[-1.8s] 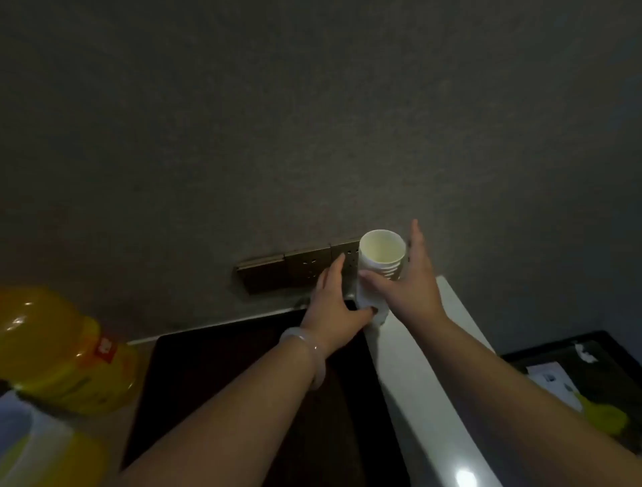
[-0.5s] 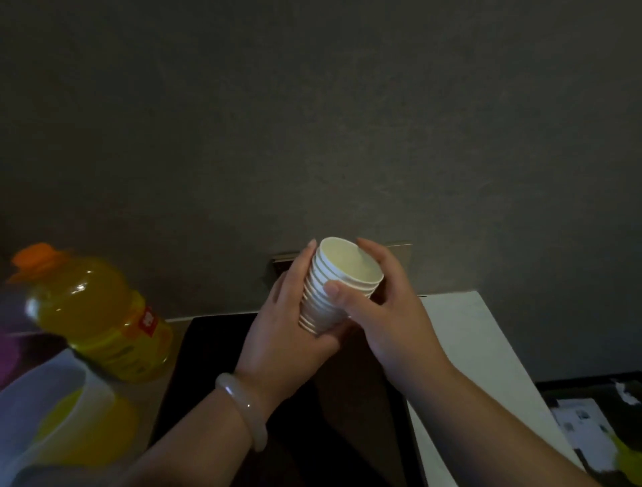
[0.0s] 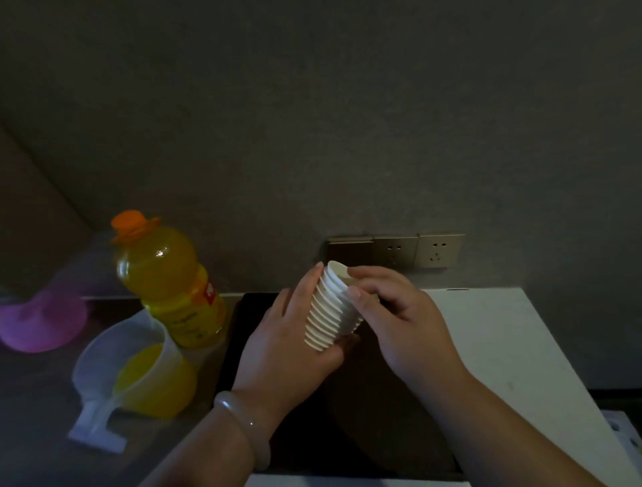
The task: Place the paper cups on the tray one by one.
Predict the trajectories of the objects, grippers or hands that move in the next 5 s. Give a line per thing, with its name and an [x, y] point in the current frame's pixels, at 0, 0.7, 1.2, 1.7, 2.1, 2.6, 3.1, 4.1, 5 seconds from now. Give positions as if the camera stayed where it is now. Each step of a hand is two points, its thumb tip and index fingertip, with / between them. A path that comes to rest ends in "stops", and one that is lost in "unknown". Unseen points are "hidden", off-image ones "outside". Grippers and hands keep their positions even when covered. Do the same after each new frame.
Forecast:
stack of white paper cups: [329, 317] [255, 335] [246, 334] [246, 338] [252, 340] [289, 336] [320, 332] [324, 331] [321, 321]
white paper cup with green print: hidden hidden [242, 278] [247, 274] [293, 258] [405, 292] [404, 306] [407, 299] [407, 299]
white paper cup with green print: hidden hidden hidden hidden hidden hidden hidden [335, 288] [375, 271]
left hand: [354, 339]/[319, 254] [284, 324]/[258, 263] [275, 328]/[234, 255] [277, 331]/[242, 267] [279, 331]/[247, 271] [319, 329]/[287, 266] [353, 325]/[320, 266] [343, 327]/[319, 263] [348, 316]/[312, 264]
right hand: [347, 291]/[338, 288] [268, 286]/[258, 294] [256, 293]/[245, 300] [270, 273]/[261, 277] [326, 254]/[319, 249] [399, 313]/[402, 311] [402, 329]/[402, 322] [336, 295]/[324, 289] [393, 260]/[386, 256]

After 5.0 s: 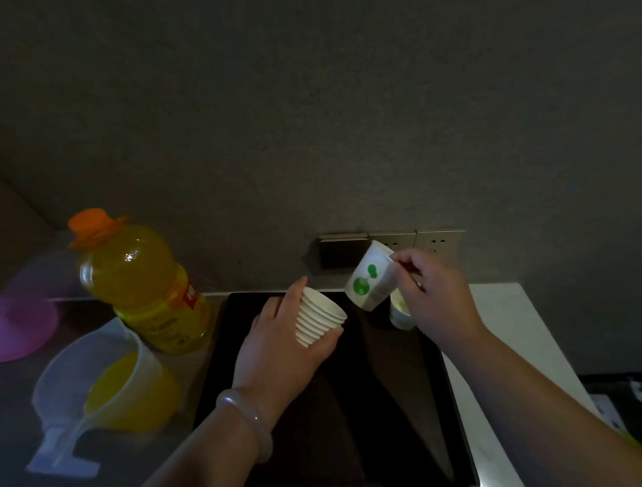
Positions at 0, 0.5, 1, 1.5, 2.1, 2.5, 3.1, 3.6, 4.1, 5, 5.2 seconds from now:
stack of white paper cups: [313, 331] [301, 343] [295, 344] [279, 379] [262, 392] [249, 396] [238, 396] [234, 394] [233, 397] [210, 407] [209, 407]
white paper cup with green print: [372, 276] [370, 299] stops
white paper cup with green print: hidden hidden hidden hidden [274, 315] [277, 304] [319, 301] [321, 308] [321, 302] stops
white paper cup with green print: hidden hidden hidden hidden hidden hidden hidden hidden [239, 321] [276, 313] [279, 310]
left hand: [342, 327]/[302, 268] [333, 337]/[291, 276] [326, 336]/[285, 279] [284, 314]/[272, 281] [291, 318]/[274, 276] [285, 320]/[263, 272] [262, 318]/[240, 285] [268, 324]/[240, 289] [262, 350]/[243, 295] [253, 348]/[217, 307] [251, 347]/[215, 306]
right hand: [391, 264]/[384, 259] [386, 324]/[378, 310] [381, 322]/[377, 324] [324, 320]/[319, 291] [292, 330]/[285, 337] [297, 299]/[287, 312] [331, 323]/[328, 323] [330, 326]/[329, 326] [233, 334]/[240, 345] [283, 320]/[279, 321] [287, 323]/[279, 320]

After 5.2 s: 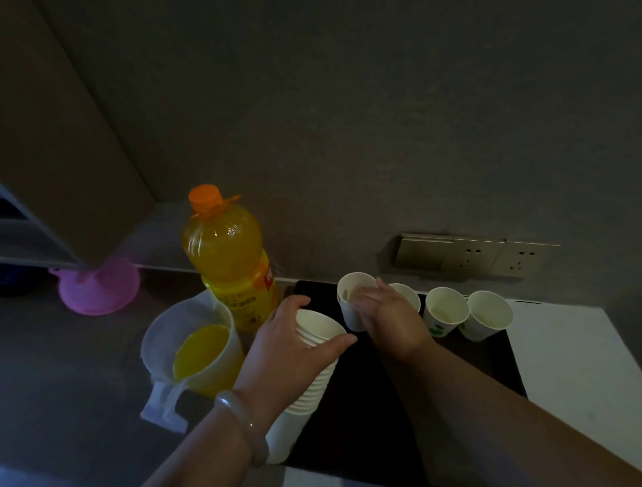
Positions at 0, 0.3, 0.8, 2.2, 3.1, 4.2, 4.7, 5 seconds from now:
stack of white paper cups: [308, 386] [307, 385] [303, 388] [315, 385] [323, 377] [289, 383] [280, 395] [283, 394]
white paper cup with green print: hidden hidden hidden [360, 295] [364, 288] [312, 277] [309, 299] [309, 300]
left hand: [352, 335]/[311, 290] [350, 331]/[309, 286] [346, 335]/[304, 292] [369, 351]/[341, 303] [378, 342]/[355, 305] [333, 334]/[298, 295] [327, 339]/[288, 298] [332, 345]/[290, 295]
right hand: [364, 317]/[354, 313] [361, 320]/[354, 315] [355, 320]/[365, 329] [372, 327]/[365, 318] [371, 320]/[365, 312] [328, 296]/[324, 293] [327, 313]/[321, 312] [322, 302]/[314, 285]

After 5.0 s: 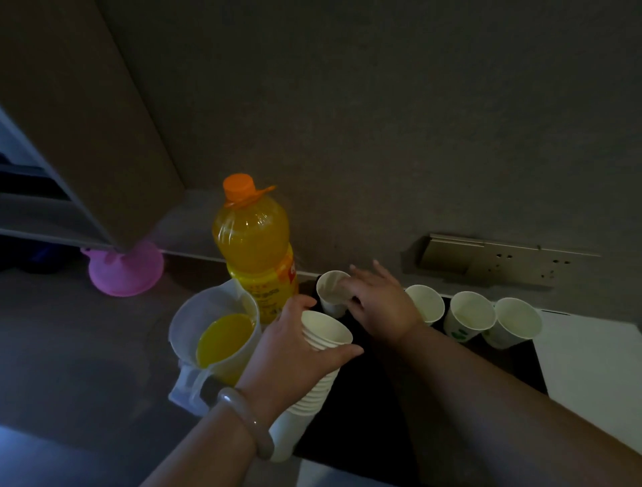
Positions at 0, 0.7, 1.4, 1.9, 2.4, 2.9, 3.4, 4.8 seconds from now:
stack of white paper cups: [310, 388] [317, 391] [297, 418] [293, 422] [293, 421] [306, 425] [307, 439] [321, 433]
white paper cup with green print: hidden [325, 327] [360, 290] [326, 326] stops
white paper cup with green print: hidden hidden hidden hidden hidden [310, 351] [335, 333] [373, 344]
left hand: [361, 343]/[318, 289] [341, 343]/[330, 314] [348, 372]/[302, 322] [340, 376]/[294, 330] [342, 381]/[294, 327] [326, 380]/[312, 325] [363, 383]/[317, 330] [374, 397]/[328, 327]
right hand: [346, 299]/[337, 281] [327, 345]/[332, 357] [379, 302]/[374, 308] [354, 369]/[348, 362] [349, 347]/[333, 329] [313, 378]/[308, 383] [366, 343]/[356, 337] [380, 353]/[370, 342]

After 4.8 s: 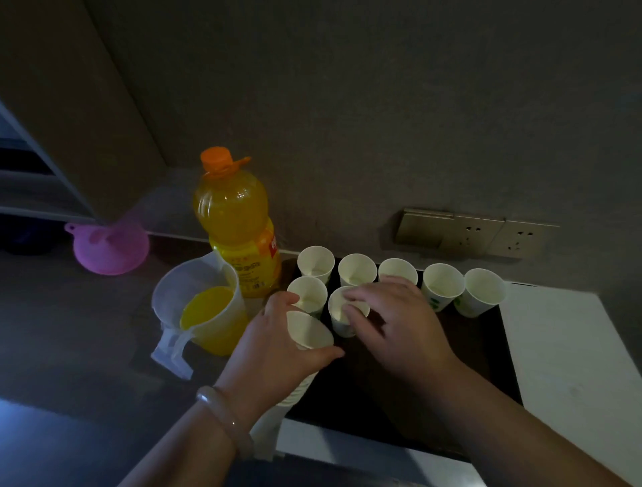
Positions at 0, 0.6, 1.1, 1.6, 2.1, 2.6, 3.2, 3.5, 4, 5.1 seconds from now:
stack of white paper cups: [292, 382] [321, 376] [334, 379] [331, 382] [334, 382] [355, 364] [369, 370] [380, 378] [387, 380] [434, 359]
white paper cup with green print: hidden [338, 314] [404, 287] [397, 311] [396, 316] [403, 310] stops
white paper cup with green print: hidden hidden hidden hidden hidden [378, 316] [487, 283] [461, 323] [448, 323] hidden
left hand: [341, 349]/[302, 290] [356, 356]/[340, 292] [384, 356]/[352, 304] [382, 355]/[345, 306] [387, 360]/[344, 302] [392, 347]/[383, 310] [419, 352]/[386, 300] [431, 360]/[394, 304] [439, 362]/[399, 306] [483, 342]/[462, 296]
right hand: [345, 307]/[339, 300] [343, 326]/[335, 332] [443, 282]/[442, 285] [403, 333]/[398, 338] [401, 331]/[396, 324] [378, 326]/[373, 334] [496, 297]/[496, 294] [467, 338]/[469, 346] [453, 349]/[454, 348] [488, 326]/[471, 324]

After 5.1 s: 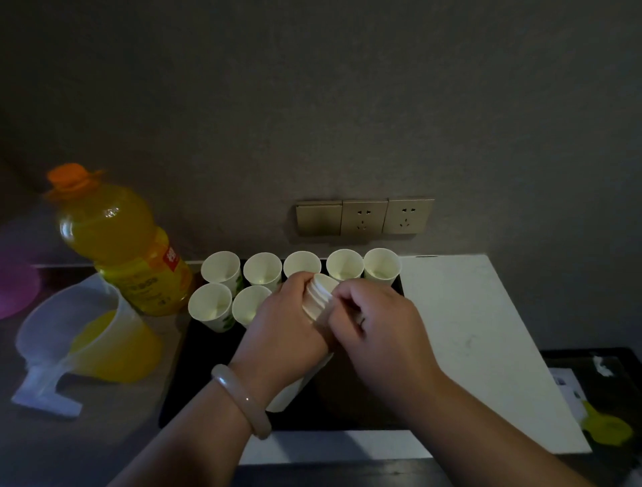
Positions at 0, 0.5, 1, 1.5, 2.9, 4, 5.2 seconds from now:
stack of white paper cups: [304, 341] [305, 342] [302, 351] [306, 353] [307, 366] [304, 325] [309, 353]
white paper cup with green print: [325, 288] [326, 291] [397, 235] [393, 300] [391, 308] stops
white paper cup with green print: hidden hidden hidden hidden hidden [328, 302] [389, 348]
left hand: [345, 317]/[327, 277] [343, 314]/[326, 277] [344, 329]/[321, 299] [350, 332]/[320, 290] [349, 328]/[323, 301] [335, 345]/[305, 276] [340, 377]/[306, 308]
right hand: [330, 301]/[324, 302] [328, 305]/[325, 314] [429, 232]/[420, 229] [399, 315]/[399, 318] [319, 371]/[318, 300] [341, 314]/[335, 290] [398, 370]/[402, 373]

